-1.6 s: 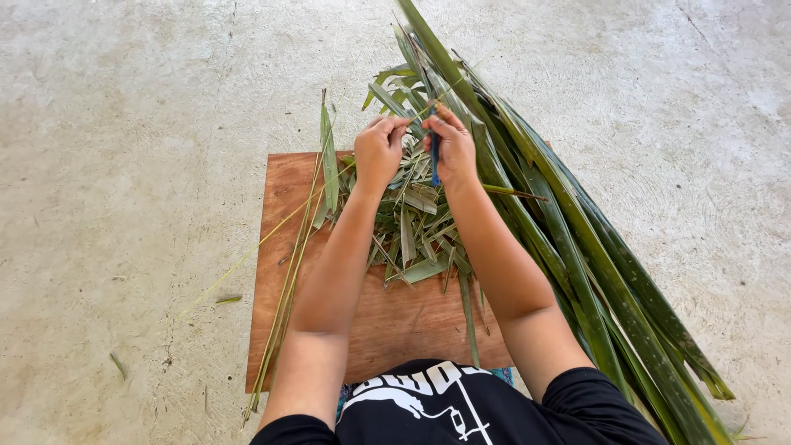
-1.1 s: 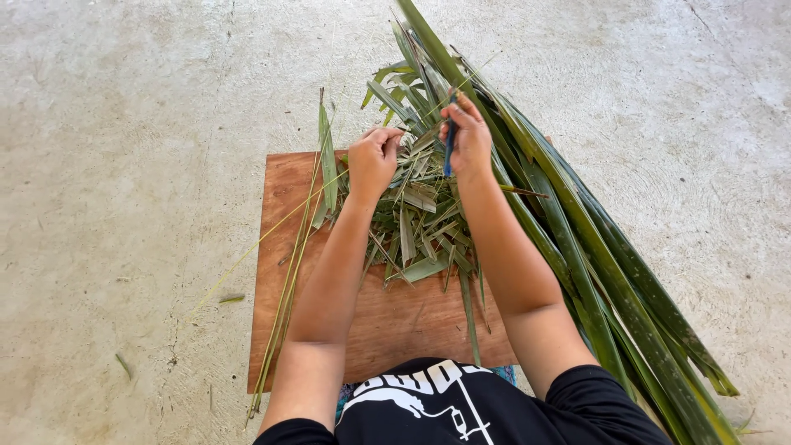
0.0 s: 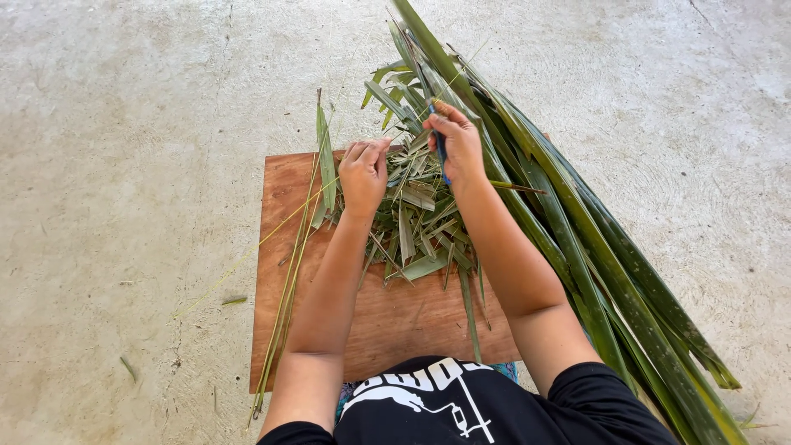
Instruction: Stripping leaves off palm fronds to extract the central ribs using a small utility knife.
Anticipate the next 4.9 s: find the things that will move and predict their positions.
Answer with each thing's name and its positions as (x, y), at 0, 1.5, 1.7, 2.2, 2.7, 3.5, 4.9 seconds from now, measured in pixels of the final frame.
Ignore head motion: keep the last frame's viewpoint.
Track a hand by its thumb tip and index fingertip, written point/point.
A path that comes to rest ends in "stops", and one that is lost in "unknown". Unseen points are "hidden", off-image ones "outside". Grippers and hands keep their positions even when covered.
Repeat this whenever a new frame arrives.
blue utility knife: (440, 146) (409, 162) (431, 157) (449, 142) (425, 161) (474, 120) (418, 190)
thin palm leaf rib: (358, 162) (349, 180) (373, 165) (362, 173) (331, 197) (336, 198) (335, 204)
left hand: (383, 147)/(386, 139) (394, 149)/(392, 145) (394, 148)/(393, 144) (389, 147)/(390, 143) (390, 142)/(389, 140) (392, 154)/(392, 154) (392, 160)/(391, 159)
right hand: (432, 115)/(431, 103) (407, 157)/(405, 138) (422, 140)/(420, 128) (444, 112)/(443, 100) (419, 144)/(418, 127) (475, 86)/(476, 68) (414, 169)/(412, 151)

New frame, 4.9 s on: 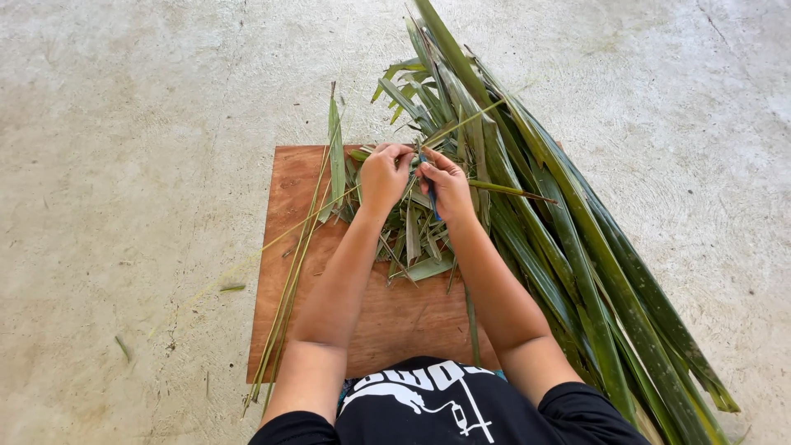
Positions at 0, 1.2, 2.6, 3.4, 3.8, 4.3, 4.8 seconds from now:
blue utility knife: (430, 185) (435, 169) (486, 135) (487, 139) (453, 160) (432, 164) (454, 167)
thin palm leaf rib: (347, 194) (353, 178) (359, 170) (352, 173) (404, 153) (404, 151) (418, 156)
left hand: (407, 153)/(406, 152) (404, 154)/(404, 149) (388, 159)/(389, 154) (383, 159)/(382, 157) (392, 159)/(392, 156) (398, 153)/(396, 152) (397, 164)/(397, 161)
right hand: (427, 164)/(427, 146) (429, 155)/(430, 141) (491, 102)/(492, 90) (494, 110)/(495, 101) (452, 132)/(449, 121) (428, 151)/(429, 134) (454, 139)/(453, 127)

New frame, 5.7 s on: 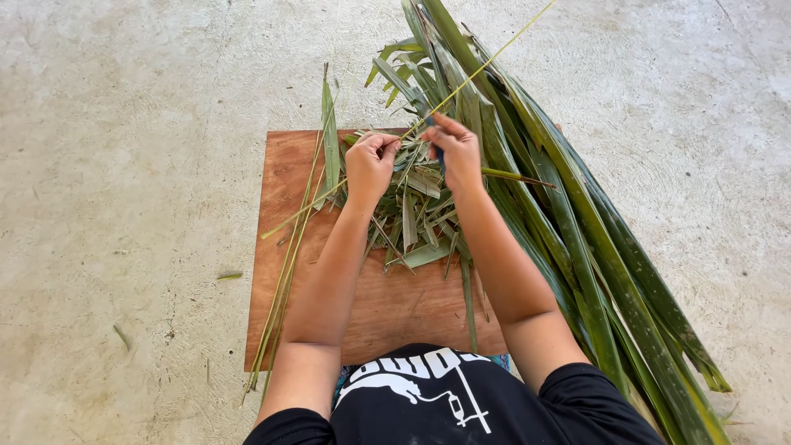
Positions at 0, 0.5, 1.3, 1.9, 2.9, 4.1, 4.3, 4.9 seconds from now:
blue utility knife: (438, 147) (435, 171) (411, 162) (429, 176) (416, 199) (459, 181) (434, 185) (449, 183)
thin palm leaf rib: (423, 120) (406, 114) (448, 96) (489, 93) (254, 203) (265, 254) (263, 260) (264, 252)
left hand: (397, 143)/(396, 140) (383, 137)/(386, 137) (397, 162)/(398, 157) (395, 178)/(397, 173) (382, 166)/(382, 164) (391, 178)/(392, 174) (386, 174)/(387, 170) (395, 179)/(396, 177)
right hand: (431, 130)/(431, 115) (422, 146)/(422, 122) (409, 165)/(408, 148) (425, 163)/(423, 153) (417, 165)/(407, 151) (461, 153)/(461, 146) (429, 167)/(433, 147) (446, 159)/(448, 146)

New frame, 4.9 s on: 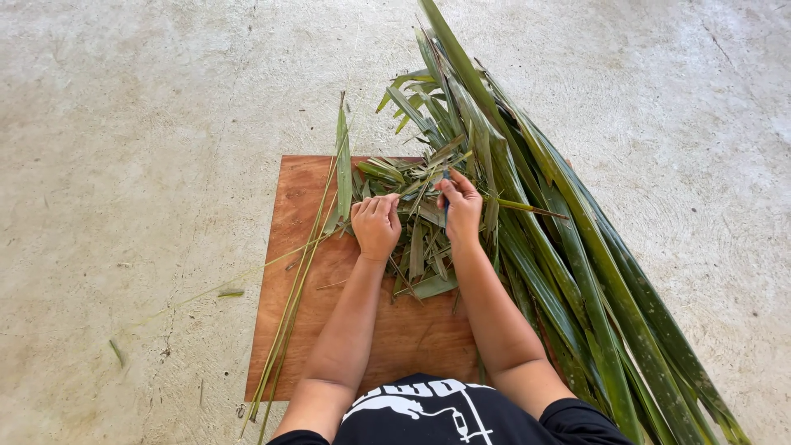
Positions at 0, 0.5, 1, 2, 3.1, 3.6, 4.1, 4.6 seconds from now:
blue utility knife: (446, 203) (425, 206) (470, 183) (435, 215) (458, 188) (457, 186) (459, 186) (413, 201)
thin palm leaf rib: (262, 266) (257, 281) (260, 269) (265, 283) (263, 265) (264, 262) (259, 264) (256, 285)
right hand: (444, 180)/(446, 167) (417, 193)/(418, 175) (464, 175)/(473, 155) (431, 187)/(430, 169) (449, 180)/(463, 154) (454, 179)/(457, 160) (455, 180)/(455, 162) (410, 201)/(448, 156)

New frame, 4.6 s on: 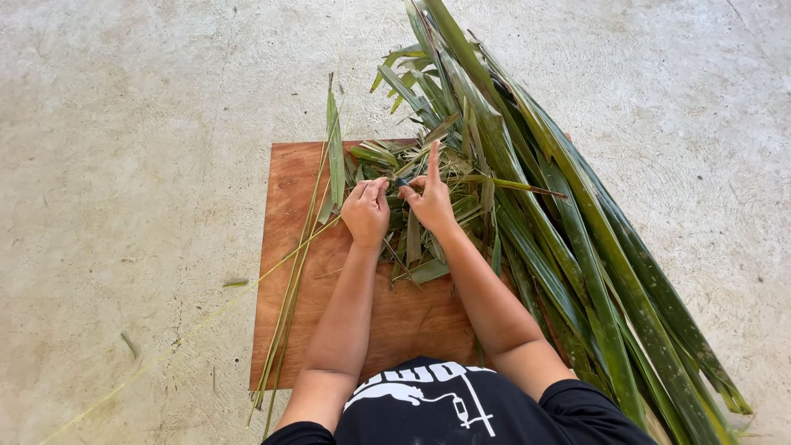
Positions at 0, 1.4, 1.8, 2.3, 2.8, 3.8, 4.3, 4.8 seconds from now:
blue utility knife: (408, 189) (420, 199) (411, 193) (424, 167) (435, 170) (446, 183) (458, 175) (478, 167)
thin palm leaf rib: (253, 282) (334, 62) (442, 75) (425, 80) (477, 85) (514, 78) (522, 89) (359, 190)
left hand: (381, 181)/(382, 179) (399, 148)/(393, 119) (397, 144)/(395, 128) (381, 156)/(387, 150) (400, 174)/(407, 173) (396, 192)/(402, 185) (385, 196)/(394, 185) (363, 186)/(376, 171)
right hand: (405, 189)/(442, 140) (405, 176)/(401, 176) (393, 177)/(395, 181) (422, 162)/(423, 151) (429, 160)/(430, 143) (447, 153)/(450, 137) (464, 146)/(467, 131) (487, 137)/(491, 125)

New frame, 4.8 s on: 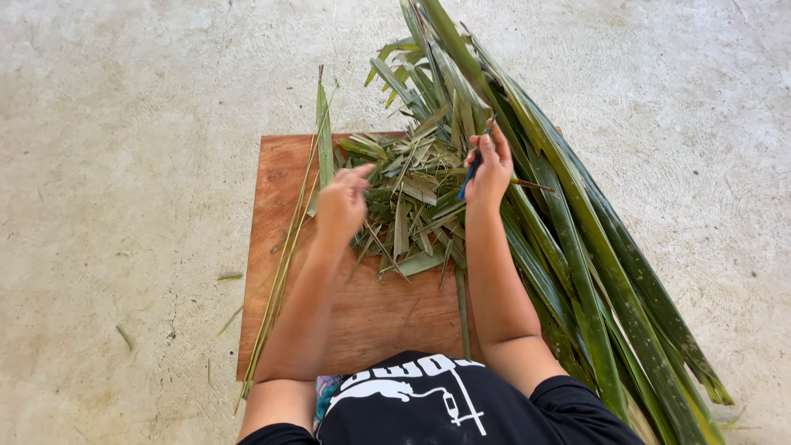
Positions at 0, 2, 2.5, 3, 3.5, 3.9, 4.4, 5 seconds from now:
blue utility knife: (475, 164) hidden (377, 47) (450, 99) (448, 149) (447, 164) (443, 178) (449, 172)
thin palm leaf rib: (352, 188) (303, 205) stops
long green palm leaf with split brown end: hidden hidden (326, 32) outside (302, 159) (362, 163) (345, 178) (329, 179)
left hand: (359, 184)/(372, 168) (459, 170)/(446, 126) (440, 28)/(445, 7) outside (266, 184)/(268, 172) (297, 208)/(288, 173) (412, 156)/(406, 137) (396, 153)/(394, 144)

